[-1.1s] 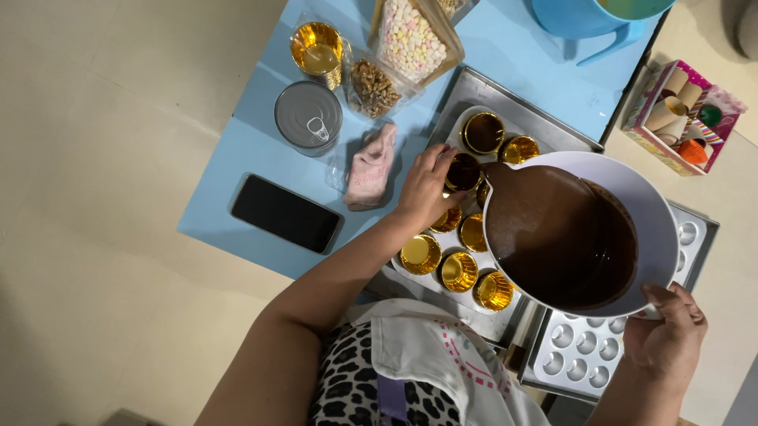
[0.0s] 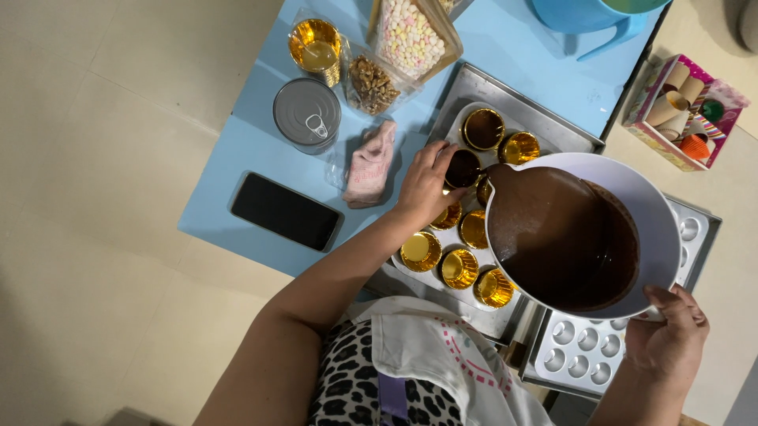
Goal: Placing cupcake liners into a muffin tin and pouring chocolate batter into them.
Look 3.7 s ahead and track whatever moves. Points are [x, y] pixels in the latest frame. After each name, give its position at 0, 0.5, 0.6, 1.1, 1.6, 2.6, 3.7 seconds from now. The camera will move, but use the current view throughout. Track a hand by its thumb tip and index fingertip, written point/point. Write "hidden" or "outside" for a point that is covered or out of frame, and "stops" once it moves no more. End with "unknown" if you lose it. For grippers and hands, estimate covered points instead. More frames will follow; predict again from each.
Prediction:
white mixing bowl with spout and handle: [583, 234] [587, 236] [586, 236] [585, 247] [564, 265] [570, 267] [573, 266]
left hand: [468, 188]/[455, 145] [471, 190]/[454, 143] [467, 192]/[454, 147] [450, 228]/[436, 187] stops
right hand: [653, 292]/[662, 294] [653, 296]/[656, 302] [650, 297]/[651, 288] [648, 310]/[647, 287] [639, 321]/[646, 313] [645, 324]/[649, 321] [650, 322]/[666, 325]

